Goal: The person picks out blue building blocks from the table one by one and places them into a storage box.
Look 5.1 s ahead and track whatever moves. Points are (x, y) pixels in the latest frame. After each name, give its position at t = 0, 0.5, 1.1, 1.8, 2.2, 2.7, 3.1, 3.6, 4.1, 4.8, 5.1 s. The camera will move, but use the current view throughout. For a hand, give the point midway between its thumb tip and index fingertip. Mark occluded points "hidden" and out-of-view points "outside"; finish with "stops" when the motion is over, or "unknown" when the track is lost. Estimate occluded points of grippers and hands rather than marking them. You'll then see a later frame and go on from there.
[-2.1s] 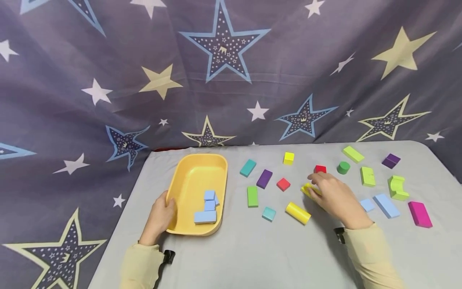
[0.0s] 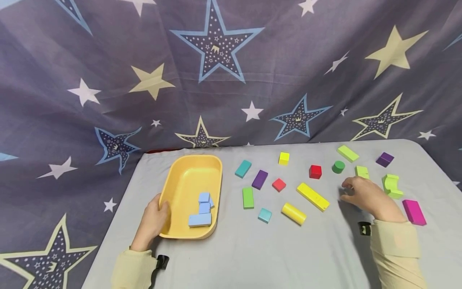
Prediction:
small light blue block: hidden hidden hidden hidden (360, 204) (356, 198) (355, 193) (351, 190) (346, 188) (341, 187) (337, 187)
right hand: (335, 193) (342, 196) (345, 198) (347, 200) (348, 201) (346, 199) (343, 195) (338, 190) (335, 190) (329, 188) (326, 187)

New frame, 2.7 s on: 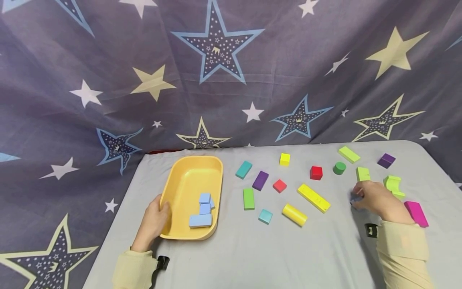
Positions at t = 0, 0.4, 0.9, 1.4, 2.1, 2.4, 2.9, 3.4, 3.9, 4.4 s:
small light blue block: (357, 199) (356, 194) (352, 191) (347, 189) (341, 188) (338, 188) (335, 187) (332, 186) (329, 186) (321, 184)
right hand: (347, 200) (344, 196) (339, 191) (336, 191) (330, 189) (327, 188) (322, 187) (320, 186) (317, 185) (310, 185)

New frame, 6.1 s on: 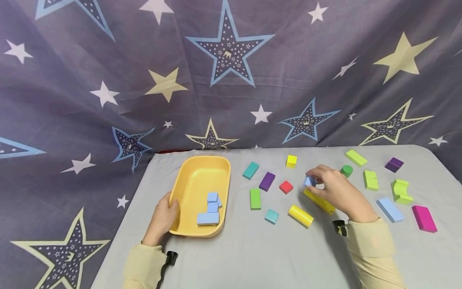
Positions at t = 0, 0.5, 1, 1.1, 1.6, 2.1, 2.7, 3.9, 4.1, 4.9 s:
small light blue block: (310, 182) (300, 181) (287, 178) (285, 178) (282, 179) (273, 179) (259, 180) (243, 183) (243, 183) (230, 190)
right hand: (299, 182) (291, 181) (278, 179) (276, 179) (272, 179) (263, 180) (249, 181) (234, 185) (233, 185) (221, 192)

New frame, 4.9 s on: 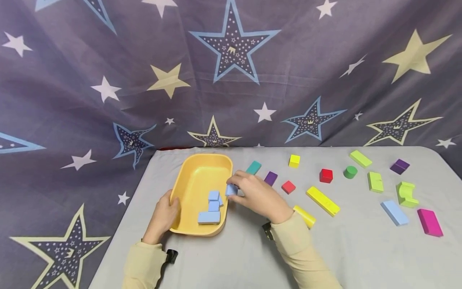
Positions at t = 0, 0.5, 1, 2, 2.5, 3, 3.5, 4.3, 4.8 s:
small light blue block: (232, 189) (228, 194) (223, 200) (214, 207) (214, 210) (211, 213) stops
right hand: (222, 191) (219, 194) (214, 199) (207, 208) (206, 210) (205, 214) (205, 214) (206, 211) (213, 204)

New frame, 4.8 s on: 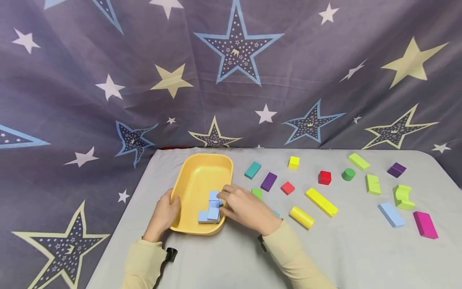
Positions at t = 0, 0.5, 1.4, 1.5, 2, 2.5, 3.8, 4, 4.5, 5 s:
right hand: (214, 203) (225, 199) (245, 197) (246, 197) (254, 192) (259, 190) (280, 183) (282, 183) (287, 183) (296, 181)

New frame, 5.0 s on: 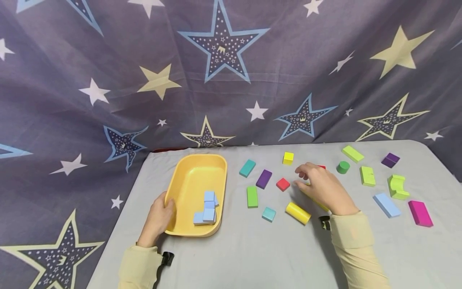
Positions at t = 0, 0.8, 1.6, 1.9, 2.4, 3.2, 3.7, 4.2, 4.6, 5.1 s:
right hand: (289, 178) (298, 178) (307, 178) (312, 177) (319, 176) (323, 177) (329, 177) (337, 178) (341, 181) (346, 183)

